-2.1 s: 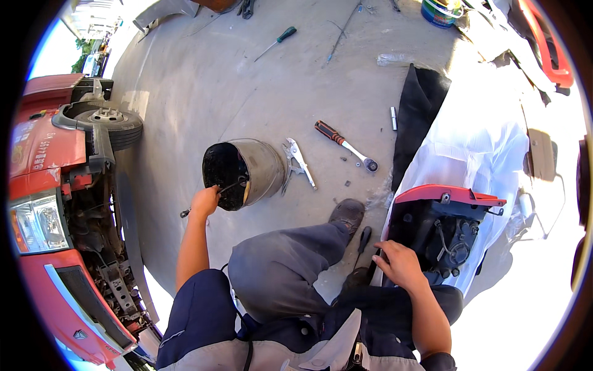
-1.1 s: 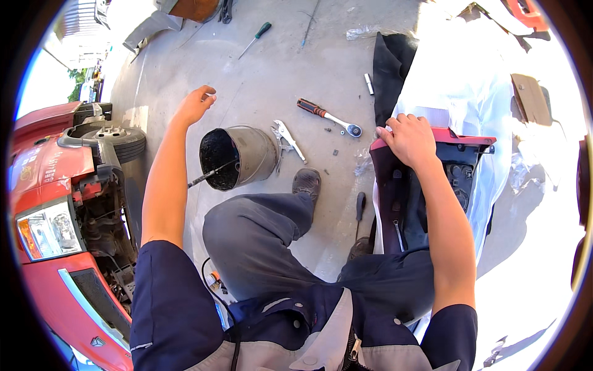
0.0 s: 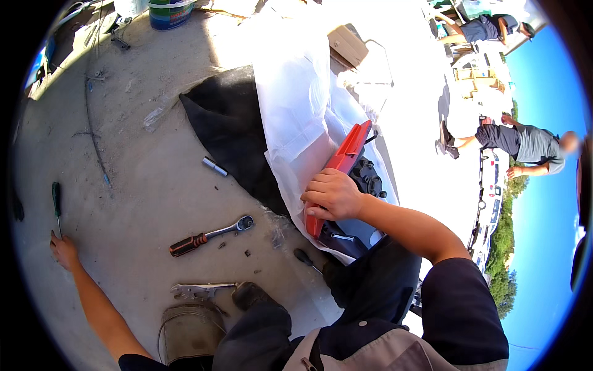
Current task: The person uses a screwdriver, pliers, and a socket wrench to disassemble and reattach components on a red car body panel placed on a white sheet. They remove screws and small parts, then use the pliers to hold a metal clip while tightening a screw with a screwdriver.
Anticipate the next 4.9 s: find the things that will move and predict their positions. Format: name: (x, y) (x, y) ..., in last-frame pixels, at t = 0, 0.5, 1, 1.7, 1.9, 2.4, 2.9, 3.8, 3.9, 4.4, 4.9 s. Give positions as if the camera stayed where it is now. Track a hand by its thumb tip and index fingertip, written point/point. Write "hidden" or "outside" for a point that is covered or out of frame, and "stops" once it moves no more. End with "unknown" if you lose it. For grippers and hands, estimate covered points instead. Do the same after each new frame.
green-handled screwdriver: (57, 210) (42, 192) (345, 130) (369, 144) (361, 142) (334, 114) (340, 123) (336, 128) (336, 131) (356, 157) (357, 160)
red car bumper panel with black backing: (350, 185) (347, 188) (359, 197) (354, 194) (354, 193) (350, 195) stops
left hand: (60, 236)/(51, 230) (49, 217)/(46, 214) (335, 147)/(332, 137) (299, 190)/(309, 156) (301, 191)/(309, 156) (301, 190)/(310, 155) (303, 187)/(312, 154) (304, 185)/(311, 153) (304, 186)/(311, 153) (315, 189)/(305, 159) (329, 173)/(294, 160)
right hand: (307, 210)/(311, 200) (294, 205)/(294, 195) (406, 127)/(396, 107) (416, 140)/(415, 126) (403, 132)/(405, 116) (357, 94)/(370, 82) (358, 111)/(376, 97) (353, 119)/(370, 103) (349, 122)/(369, 106) (376, 159)/(398, 144) (391, 159)/(389, 155)

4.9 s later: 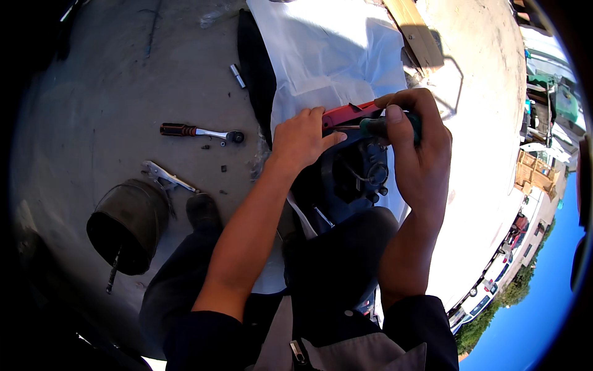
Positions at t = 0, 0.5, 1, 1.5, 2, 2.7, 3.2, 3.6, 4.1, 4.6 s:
green-handled screwdriver: (371, 126) (366, 146) (365, 161) (372, 177) (395, 141) (365, 89) (358, 96) (364, 92) (364, 102) (392, 149)
left hand: (343, 138)/(318, 111) (340, 136)/(318, 110) (342, 140)/(317, 108) (338, 143)/(327, 114) (331, 146)/(319, 110) (343, 148)/(322, 113) (347, 140)/(324, 111) (347, 142)/(323, 113) (347, 141)/(326, 114) (345, 143)/(327, 119)
right hand: (388, 106)/(392, 108) (382, 152)/(384, 150) (371, 186)/(376, 181) (381, 204)/(382, 200) (441, 126)/(425, 133) (368, 32)/(371, 53) (365, 43)/(368, 63) (366, 30)/(369, 54) (379, 48)/(381, 70) (430, 136)/(420, 142)

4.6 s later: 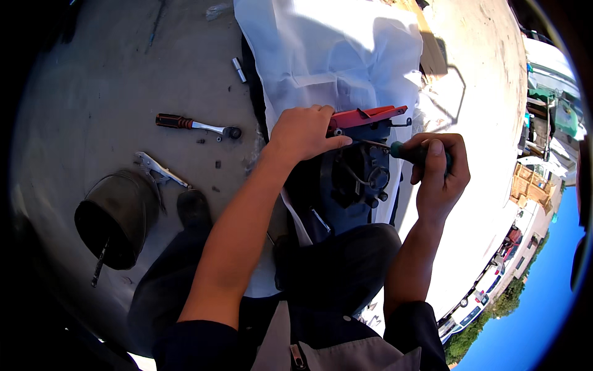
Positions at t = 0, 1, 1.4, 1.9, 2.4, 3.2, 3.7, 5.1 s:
green-handled screwdriver: (397, 149) (365, 84) (373, 108) (373, 134) (364, 147) (361, 167) (363, 185) (397, 72)
red car bumper panel with black backing: (347, 176) (347, 172) (346, 173) (344, 176) (342, 176) (339, 177) (338, 177) (343, 193)
left hand: (345, 144)/(327, 119) (349, 145)/(326, 117) (347, 143)/(329, 115) (344, 143)/(326, 114) (341, 144)/(323, 114) (340, 143)/(320, 114) (338, 140)/(322, 114) (321, 150)/(332, 119)
right hand: (437, 138)/(426, 144) (376, 18)/(374, 44) (397, 61)/(395, 81) (408, 126)/(401, 131) (392, 160)/(394, 157) (385, 208)/(384, 192) (377, 233)/(378, 213) (379, 59)/(392, 67)

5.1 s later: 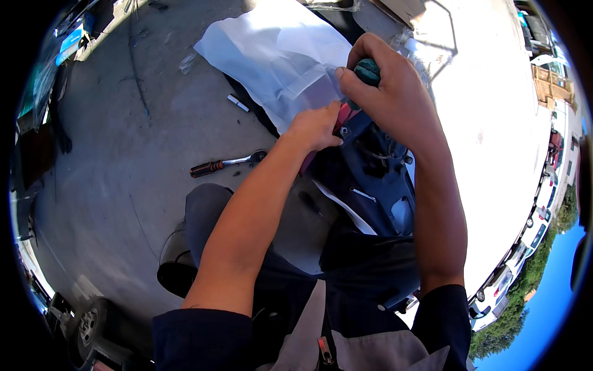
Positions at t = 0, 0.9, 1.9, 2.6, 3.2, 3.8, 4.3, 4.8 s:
green-handled screwdriver: (363, 74) (353, 101) (366, 104) (386, 151) (368, 158) (388, 162) (398, 127) (359, 106)
red car bumper panel with black backing: (371, 172) (364, 169) (367, 170) (354, 158) (377, 152) (370, 156) (370, 165) (363, 169)
left hand: (337, 143)/(336, 110) (338, 140)/(331, 109) (337, 144)/(331, 111) (346, 139)/(328, 104) (349, 138)/(326, 104) (342, 140)/(330, 107) (328, 135)/(330, 106) (331, 131)/(332, 106)
right hand: (341, 74)/(358, 69) (341, 70)/(356, 61) (355, 84)/(366, 81) (376, 148)/(385, 142) (363, 186)/(379, 178) (396, 179)/(414, 175) (421, 108)/(425, 102) (350, 65)/(363, 66)

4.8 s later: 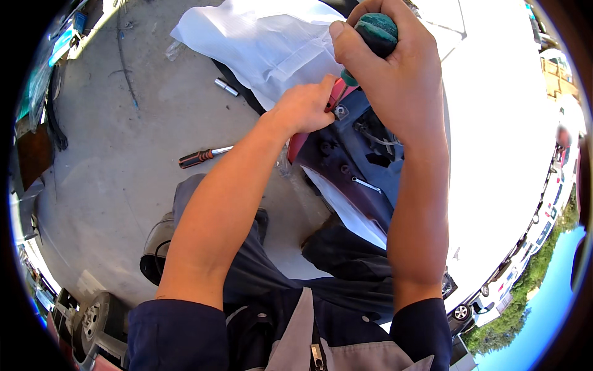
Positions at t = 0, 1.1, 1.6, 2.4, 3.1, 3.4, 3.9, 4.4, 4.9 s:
green-handled screwdriver: (352, 74) (375, 51) (407, 139) (363, 136) (374, 157) (393, 164) (396, 174) (411, 177) (500, 145)
red car bumper panel with black backing: (366, 158) (398, 163) (399, 191) (387, 147) (385, 155) (383, 156) (389, 157) (389, 157) (395, 163)
left hand: (329, 114)/(330, 87) (353, 112)/(337, 83) (350, 120)/(325, 88) (339, 121)/(314, 87) (333, 120)/(309, 87) (329, 117)/(307, 84) (335, 116)/(316, 87) (329, 116)/(322, 85) (386, 79)/(379, 39)
right hand: (335, 22)/(355, 25) (330, 18)/(348, 33) (377, 108)/(384, 108) (320, 200)/(344, 186) (358, 226)/(373, 211) (390, 231)/(396, 212) (415, 237)/(414, 211) (429, 227)/(423, 205) (526, 176)/(520, 164)

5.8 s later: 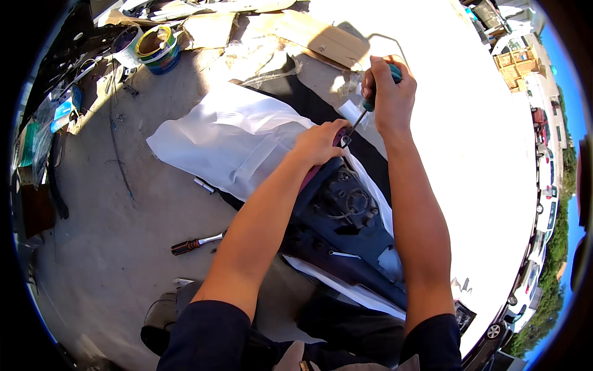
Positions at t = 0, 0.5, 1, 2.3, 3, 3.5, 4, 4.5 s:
green-handled screwdriver: (369, 104) (352, 98) (364, 97) (384, 129) (388, 152) (388, 157) (388, 174) (381, 183)
red car bumper panel with black backing: (347, 223) (345, 225) (346, 224) (345, 226) (345, 227) (341, 231) (335, 235) (336, 236)
left hand: (344, 154)/(347, 126) (346, 153)/(345, 125) (353, 142)/(338, 119) (354, 144)/(338, 129) (344, 147)/(329, 130) (330, 153)/(311, 138) (325, 154)/(307, 142) (325, 151)/(309, 143)
right hand: (372, 55)/(371, 70) (347, 48)/(351, 64) (369, 43)/(369, 62) (420, 103)/(415, 111) (431, 151)/(423, 151) (425, 162)/(414, 163) (424, 183)/(412, 182) (416, 193)/(405, 189)

